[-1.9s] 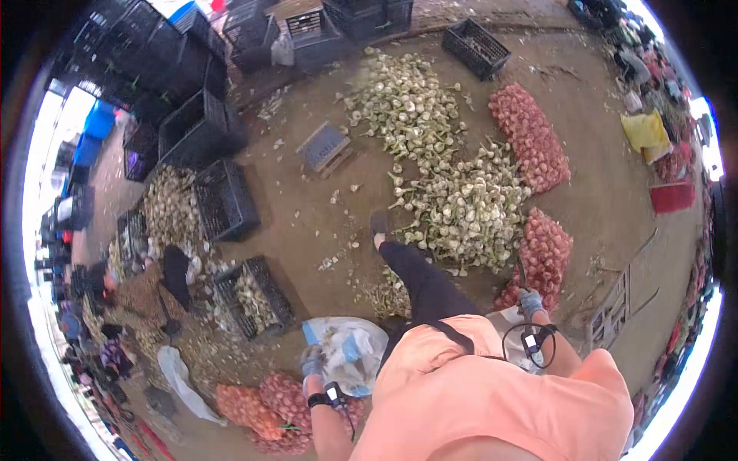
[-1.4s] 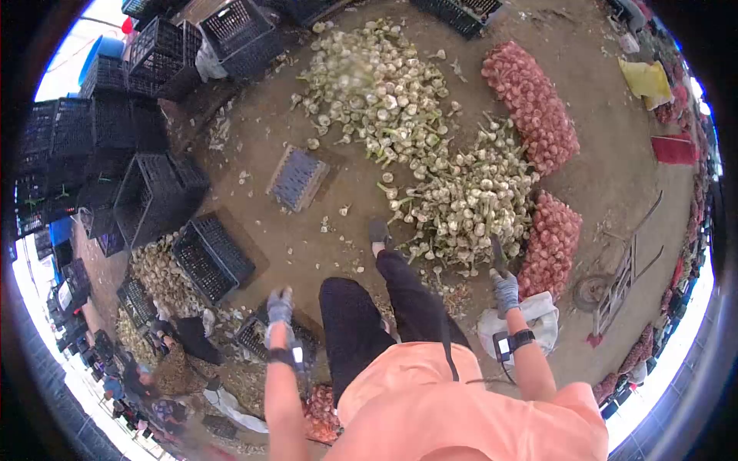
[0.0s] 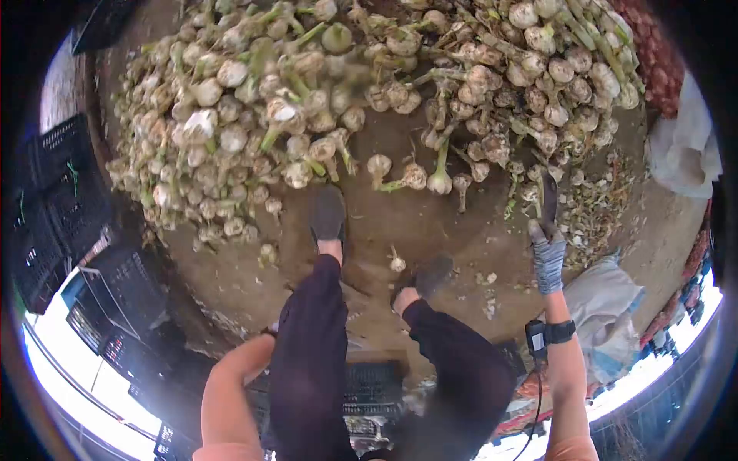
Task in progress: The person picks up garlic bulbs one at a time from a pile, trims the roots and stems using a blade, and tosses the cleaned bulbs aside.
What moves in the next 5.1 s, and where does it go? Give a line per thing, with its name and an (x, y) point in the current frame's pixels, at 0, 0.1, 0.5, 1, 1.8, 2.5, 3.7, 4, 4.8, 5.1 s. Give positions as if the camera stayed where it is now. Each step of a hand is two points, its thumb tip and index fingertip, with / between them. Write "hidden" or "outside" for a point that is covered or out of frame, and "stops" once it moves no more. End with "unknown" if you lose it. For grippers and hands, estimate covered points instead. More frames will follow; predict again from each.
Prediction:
trimming knife: (549, 202) (537, 195) (472, 173) (485, 201) (508, 261) (524, 286) (513, 243) (494, 226) (483, 234) (478, 235)
garlic bulb: (268, 254) (268, 254) (268, 254) (278, 244) (312, 214) (507, 245) (471, 236) (466, 235) hidden hidden
small garlic bulb with stem: (397, 264) (397, 264) (397, 264) (397, 264) (480, 243) hidden (462, 183) stops
left hand: (305, 308)/(310, 296) (320, 284)/(323, 271) (339, 259)/(338, 246) (282, 200)/(259, 202) (333, 250)/(316, 213) (507, 277)/(510, 253) (486, 264)/(493, 245) (471, 265)/(479, 255) (404, 217)/(399, 180) (426, 197)/(417, 163)
right hand: (533, 222)/(533, 221) (522, 212)/(522, 211) (461, 193)/(462, 192) (401, 284)/(407, 259) (490, 294)/(492, 264) (527, 306)/(538, 296) (506, 262)/(509, 257) (494, 250)/(496, 243) (483, 249)/(484, 247) (476, 250)/(479, 246)

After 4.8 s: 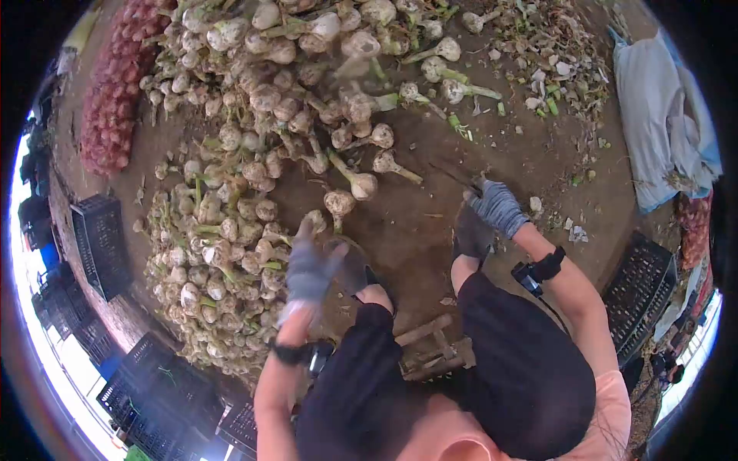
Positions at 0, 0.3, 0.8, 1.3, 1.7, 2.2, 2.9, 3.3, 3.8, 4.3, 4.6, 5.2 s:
trimming knife: (455, 179) (438, 188) (400, 209) (492, 167) (421, 198) (484, 183) (469, 173) (458, 182) (439, 185) (378, 217) (378, 216) (432, 176)
large garlic bulb: (339, 203) (337, 200) (398, 195) (410, 215) (413, 196) (411, 207) (352, 248) hidden hidden hidden hidden hidden
round garlic bulb: (315, 221) (315, 221) (315, 221) (315, 221) (315, 221) (315, 221) (315, 221) (315, 221) (334, 215) (360, 208) (375, 203) (409, 210)
left hand: (340, 248)/(307, 225) (360, 209)/(326, 193) (415, 222)/(402, 187) (435, 247)/(417, 195) (435, 219)/(418, 182) (430, 221)/(414, 189) (372, 255)/(363, 248) (232, 341)/(216, 342) (319, 236)/(296, 209) (376, 223)/(365, 201) (391, 228)/(384, 203) (423, 227)/(413, 218)
right hand: (468, 193)/(475, 188) (457, 202)/(463, 194) (442, 200)/(442, 193) (504, 181)/(508, 171) (458, 200)/(456, 183) (500, 194)/(502, 181) (479, 189)/(484, 183) (468, 197)/(475, 187) (449, 204)/(456, 193) (407, 214)/(403, 194) (421, 200)/(415, 186) (444, 183)/(448, 175)

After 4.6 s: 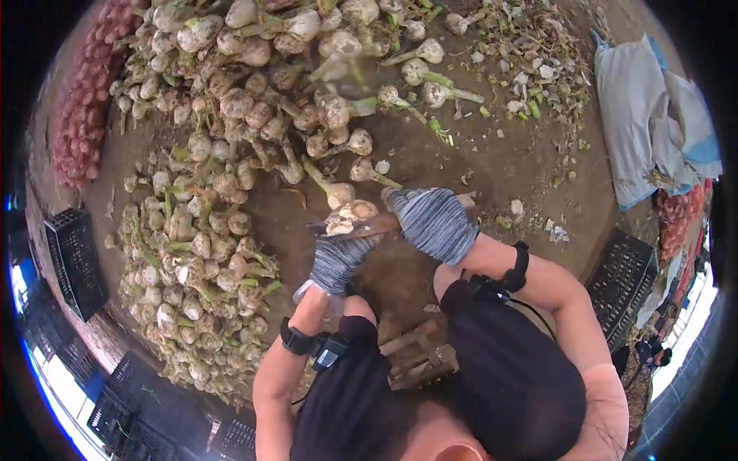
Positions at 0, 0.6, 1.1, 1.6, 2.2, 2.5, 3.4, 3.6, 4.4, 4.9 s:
trimming knife: (360, 229) (415, 185) (432, 187) (427, 189) (376, 218) (454, 162) (457, 182) (447, 189) (364, 222) (458, 180)
round garlic bulb: (355, 216) (395, 222) hidden hidden hidden hidden hidden hidden hidden hidden
garlic bulb with long green stem: (340, 195) (340, 195) (340, 195) (349, 192) (375, 209) (378, 239) hidden hidden hidden hidden
small garlic bulb: hidden hidden (280, 184) (280, 184) (280, 184) (280, 184) (280, 184) (280, 184) (364, 207) (366, 216)
left hand: (373, 241)/(365, 215) (409, 240)/(398, 232) (188, 344)/(162, 335) (338, 209)/(347, 176) (403, 230)/(390, 208) (415, 258)/(404, 224) (208, 330)/(192, 325) (247, 261)/(252, 239) (386, 228)/(369, 201) (389, 235)/(377, 202)
right hand: (405, 211)/(398, 196) (429, 192)/(431, 183) (444, 202)/(455, 194) (437, 207)/(441, 192) (423, 204)/(420, 192) (465, 185)/(464, 172) (455, 191)/(460, 182) (445, 197)/(450, 187) (409, 215)/(404, 197) (461, 190)/(463, 176)

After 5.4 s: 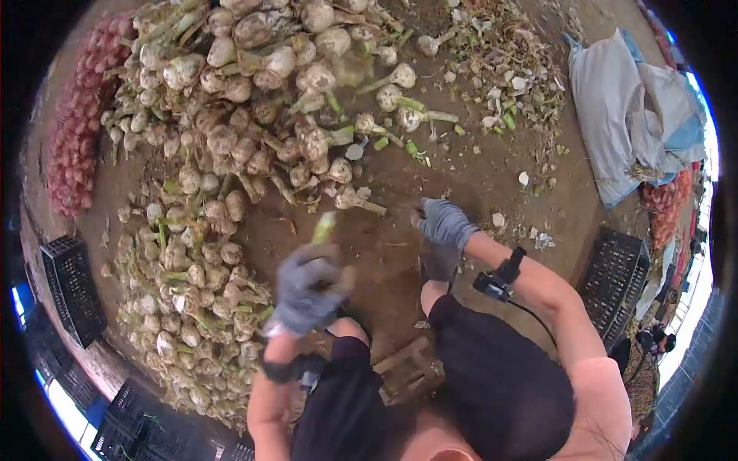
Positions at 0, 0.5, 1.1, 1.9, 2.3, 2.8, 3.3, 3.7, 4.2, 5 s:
trimming knife: (409, 209) (389, 216) (358, 227) (399, 209) (414, 158) (434, 86) (367, 218) (369, 230) (409, 190) (421, 112)
small garlic bulb with stem: (345, 198) (347, 201) (337, 229) (359, 248) (278, 279) hidden hidden hidden hidden hidden
garlic bulb with green stem: (390, 98) (390, 98) (390, 98) (390, 98) (390, 98) (379, 108) (340, 215) (359, 226) (361, 246) hidden
left hand: (343, 276)/(328, 279) (280, 297)/(267, 281) (360, 231)/(341, 212) (384, 250)/(368, 241) (302, 281)/(291, 277) (314, 249)/(306, 228) (365, 224)/(341, 198) (388, 242)/(370, 221) (384, 256)/(366, 234) (227, 330)/(198, 311)
right hand: (405, 216)/(414, 209) (367, 220)/(377, 207) (387, 231)/(387, 213) (405, 219)/(407, 206) (427, 197)/(434, 190) (414, 122)/(417, 115) (394, 220)/(387, 191) (405, 215)/(396, 197) (425, 207)/(426, 194) (422, 131)/(431, 122)

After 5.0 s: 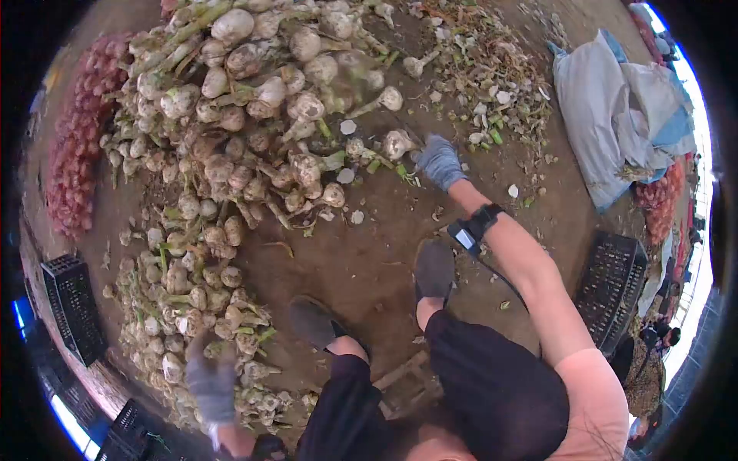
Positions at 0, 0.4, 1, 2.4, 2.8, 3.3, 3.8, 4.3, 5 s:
trimming knife: (408, 134) (359, 216) (351, 259) hidden (358, 214) (333, 258) (386, 227) (384, 151) (384, 219)
white garlic bulb with stem: (398, 144) (341, 234) (338, 251) hidden hidden hidden hidden hidden hidden
large garlic bulb with thick stem: (306, 168) (306, 168) (306, 168) (306, 168) (319, 234) (337, 251) (357, 268) hidden hidden
small garlic bulb with thin stem: (355, 148) (355, 148) (355, 148) (355, 148) (355, 148) (355, 148) (355, 148) (355, 148) (335, 232)
left hand: (230, 350)/(201, 332) (360, 245)/(334, 217) (361, 269)/(341, 246) (290, 299)/(251, 267) (342, 244)/(311, 216) (363, 270)/(337, 241) (385, 284)/(373, 270) (184, 357)/(163, 352) (350, 236)/(336, 220)
right hand: (411, 152)/(419, 143) (362, 250)/(360, 228) (394, 232)/(388, 220) (300, 182)/(318, 160) (346, 231)/(353, 207) (387, 231)/(379, 216) (388, 235)/(393, 224) (388, 164)/(396, 158) (375, 231)/(373, 213)

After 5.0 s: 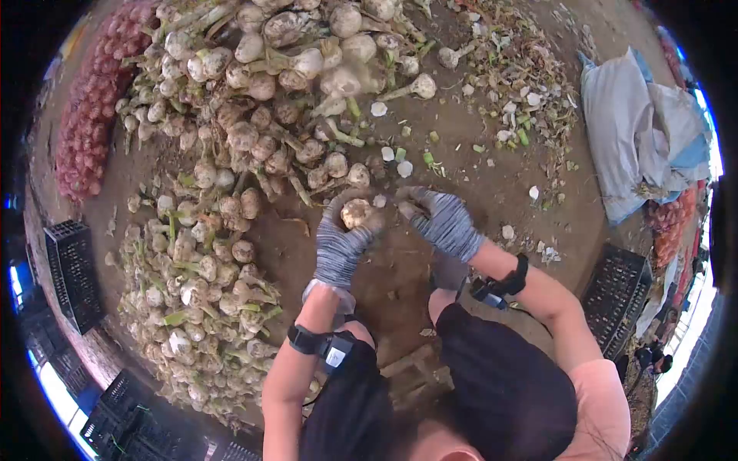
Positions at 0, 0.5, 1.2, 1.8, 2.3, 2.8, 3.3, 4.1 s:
trimming knife: (413, 204) (383, 230) (415, 211) (375, 181) (357, 246) (447, 218) (421, 210) (376, 224)
small garlic bulb with thin stem: (356, 213) (367, 225) (337, 233) hidden hidden hidden hidden hidden
brownish garlic bulb: (359, 175) (359, 175) (359, 175) (356, 204) (358, 233) (367, 251) (311, 277) hidden
pale garlic bulb: (336, 165) (336, 165) (336, 165) (336, 165) (336, 165) (336, 165) (336, 165) (348, 228)
left hand: (378, 217)/(364, 200) (390, 245)/(372, 223) (342, 246)/(348, 250) (320, 285)/(292, 244) (385, 251)/(359, 224) (396, 266)/(378, 238) (334, 278)/(323, 278) (344, 229)/(354, 222)
right hand: (403, 215)/(401, 196) (427, 213)/(424, 201) (426, 225)/(430, 217) (355, 221)/(366, 182) (397, 240)/(397, 224) (445, 221)/(452, 211) (426, 222)/(435, 215) (379, 245)/(375, 221)

